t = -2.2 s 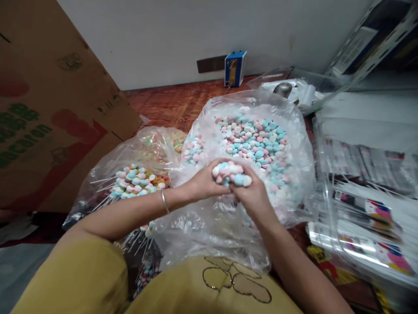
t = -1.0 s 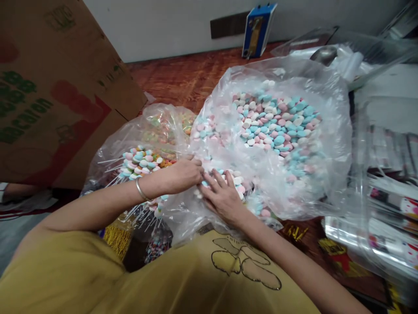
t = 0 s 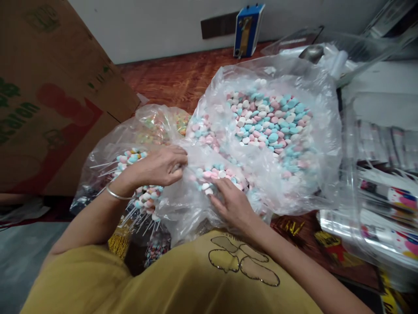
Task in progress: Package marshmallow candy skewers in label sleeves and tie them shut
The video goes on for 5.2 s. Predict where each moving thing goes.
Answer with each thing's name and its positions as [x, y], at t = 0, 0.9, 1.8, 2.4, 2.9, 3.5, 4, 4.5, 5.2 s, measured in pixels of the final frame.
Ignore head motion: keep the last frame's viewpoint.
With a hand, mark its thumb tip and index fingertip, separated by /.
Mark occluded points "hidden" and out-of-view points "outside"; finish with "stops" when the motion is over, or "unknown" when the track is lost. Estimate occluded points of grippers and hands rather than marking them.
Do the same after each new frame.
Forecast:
translucent smiley-face plastic bag: [209, 190] [213, 193] [235, 189] [239, 193] stops
handful of pastel marshmallows: hidden hidden hidden [265, 114] [266, 100] [270, 141] [240, 170] hidden hidden
right hand: [211, 195]/[203, 181] [229, 201]/[222, 187] [283, 187]/[267, 169] [269, 131]/[268, 117] [261, 108]/[267, 93] [263, 149]/[265, 138] [250, 182]/[242, 161] [263, 151]/[256, 142] [259, 124]/[262, 107]

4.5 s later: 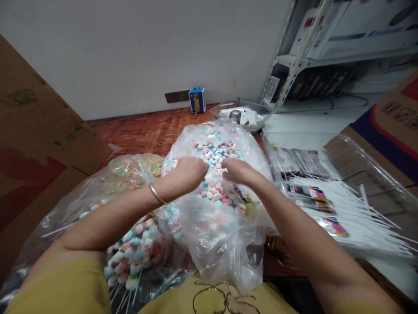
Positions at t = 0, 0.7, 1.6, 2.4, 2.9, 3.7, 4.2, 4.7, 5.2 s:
handful of pastel marshmallows: hidden [220, 151] [209, 196] hidden hidden hidden hidden hidden hidden
handful of pastel marshmallows: hidden hidden hidden [215, 157] [223, 149] hidden hidden hidden hidden
handful of pastel marshmallows: hidden hidden hidden hidden hidden hidden [213, 146] [225, 151] [220, 185]
left hand: [205, 176]/[210, 168] [219, 159]/[221, 146] [200, 201]/[209, 190] [211, 164]/[217, 150] [220, 160]/[223, 146] [216, 154]/[222, 153] [208, 155]/[211, 147] unknown
right hand: [226, 178]/[220, 172] [219, 158]/[218, 146] [219, 217]/[204, 195] [214, 166]/[216, 150] [217, 163]/[219, 153] [219, 164]/[221, 160] [214, 146]/[215, 141] [220, 161]/[222, 144] [225, 195]/[222, 175]

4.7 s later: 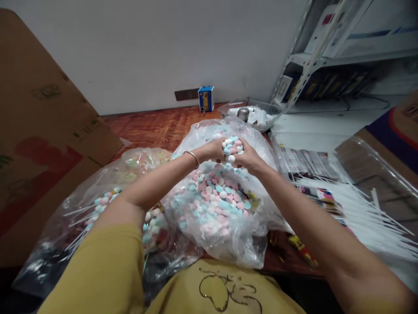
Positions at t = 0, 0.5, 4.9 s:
handful of pastel marshmallows: [232, 148] [225, 181] hidden
right hand: [226, 157]/[229, 141] [230, 191]/[228, 171] [222, 132]/[227, 132]

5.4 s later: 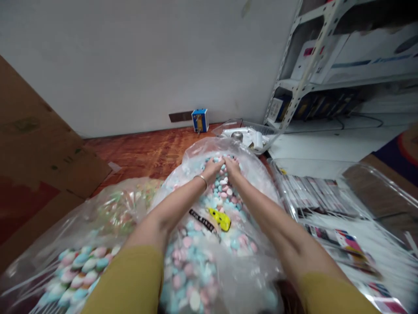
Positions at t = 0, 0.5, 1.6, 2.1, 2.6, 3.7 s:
translucent smiley-face plastic bag: [212, 231] [212, 231] [200, 234] [193, 219] [183, 205] [211, 187]
handful of pastel marshmallows: [218, 171] [213, 193] hidden hidden hidden hidden

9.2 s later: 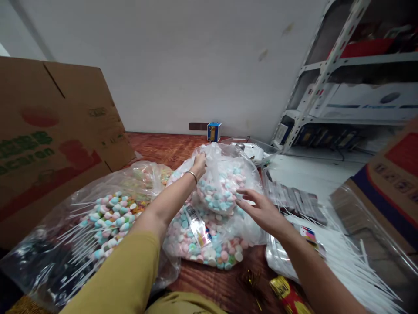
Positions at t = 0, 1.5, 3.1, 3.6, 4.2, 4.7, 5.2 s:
translucent smiley-face plastic bag: [219, 181] [224, 174] [221, 113] [191, 235] [187, 275] [181, 274] [177, 265]
left hand: [210, 145]/[212, 150] [205, 144]/[204, 145] [202, 45]/[195, 65] outside [159, 246]/[168, 244] [143, 244]/[142, 244] [133, 254]/[141, 235]
right hand: [234, 199]/[233, 193] [242, 147]/[245, 153] [257, 103]/[257, 105] [247, 253]/[253, 264] [201, 239]/[205, 250] [186, 231]/[187, 231] [194, 219]/[194, 223]

